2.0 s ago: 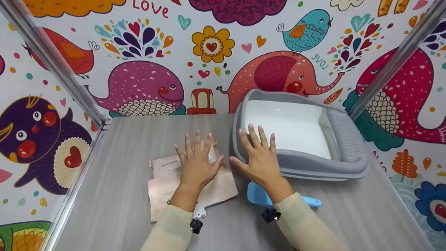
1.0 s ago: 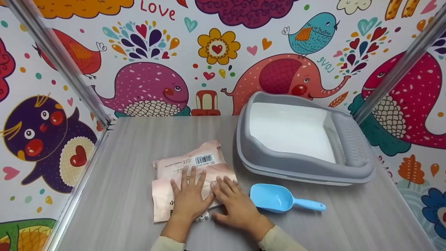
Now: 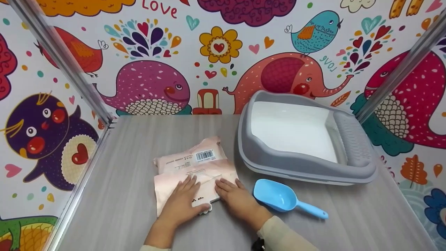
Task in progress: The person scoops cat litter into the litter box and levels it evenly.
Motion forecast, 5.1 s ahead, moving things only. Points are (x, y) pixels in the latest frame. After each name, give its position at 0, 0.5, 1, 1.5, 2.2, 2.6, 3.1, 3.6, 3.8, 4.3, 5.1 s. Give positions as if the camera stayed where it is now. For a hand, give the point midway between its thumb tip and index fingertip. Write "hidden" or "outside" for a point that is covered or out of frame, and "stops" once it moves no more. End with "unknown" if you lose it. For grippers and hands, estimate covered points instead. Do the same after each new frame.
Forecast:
pink cat litter bag: (195, 174) (194, 170) (196, 166) stops
white bag clip: (206, 209) (206, 209) (201, 194) (203, 194) (211, 198) (226, 210) (233, 216) (233, 224) (234, 226) (239, 227) (239, 227)
left hand: (204, 196) (184, 199) (185, 195) (186, 195) (187, 196) (186, 195) (186, 195) (187, 195) (187, 195) (186, 196) (183, 194)
right hand: (219, 194) (221, 187) (206, 195) (207, 193) (216, 198) (229, 210) (237, 219) (237, 228) (239, 230) (235, 220) (231, 179)

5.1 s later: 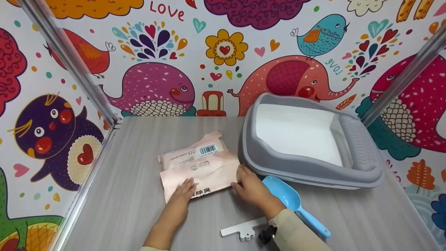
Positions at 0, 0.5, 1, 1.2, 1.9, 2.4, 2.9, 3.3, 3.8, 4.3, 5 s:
pink cat litter bag: (201, 165) (199, 165) (199, 166) (200, 167) (199, 168) (200, 172) (200, 175) (201, 179) (201, 179) (203, 176) (205, 170)
left hand: (187, 196) (187, 194) (186, 192) (173, 189) (173, 198) (177, 209) (182, 217) (183, 220) (187, 214) (190, 210) (194, 201)
right hand: (235, 181) (234, 171) (237, 167) (237, 168) (236, 175) (239, 192) (244, 202) (244, 207) (239, 206) (231, 206) (232, 196)

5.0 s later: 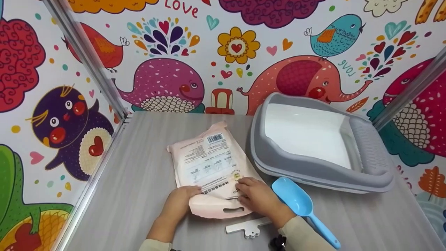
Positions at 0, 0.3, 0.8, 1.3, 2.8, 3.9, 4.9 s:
left hand: (200, 197) (200, 198) (201, 202) (197, 204) (213, 199) (210, 199) (210, 193)
right hand: (238, 193) (238, 193) (238, 193) (236, 194) (232, 194) (229, 198) (227, 195)

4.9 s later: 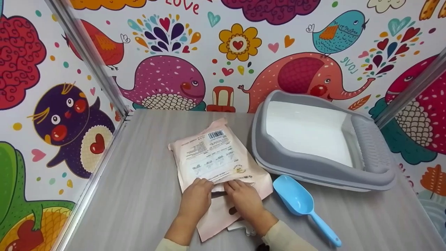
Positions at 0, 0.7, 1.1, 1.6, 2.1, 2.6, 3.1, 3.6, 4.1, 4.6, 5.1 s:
right hand: (228, 192) (229, 197) (230, 197) (229, 198) (230, 197) (231, 195) (236, 194) (236, 196) (238, 196) (255, 196) (286, 199)

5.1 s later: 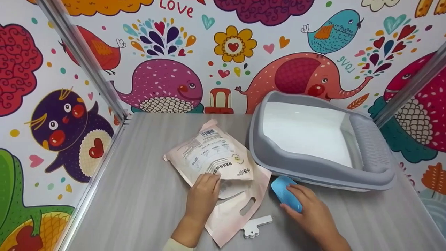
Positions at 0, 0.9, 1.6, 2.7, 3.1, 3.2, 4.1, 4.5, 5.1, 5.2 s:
blue plastic scoop: (291, 197) (301, 203) (300, 203) (299, 203) (289, 206) (284, 207) (251, 198) (246, 197) (243, 193) (242, 193)
right hand: (284, 200) (308, 215) (309, 217) (309, 217) (300, 219) (295, 220) (262, 209) (257, 207) (255, 203) (253, 201)

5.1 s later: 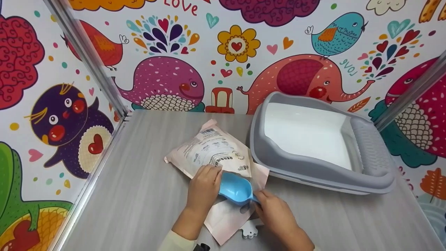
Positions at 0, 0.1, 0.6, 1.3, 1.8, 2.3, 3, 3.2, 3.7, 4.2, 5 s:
blue plastic scoop: (243, 193) (243, 193) (239, 189) (230, 184) (225, 181) (225, 173) (225, 174) (225, 174) (225, 175) (228, 179) (230, 183)
right hand: (254, 203) (253, 201) (250, 196) (240, 193) (233, 187) (227, 183) (226, 181) (225, 181) (225, 182) (228, 183) (235, 189)

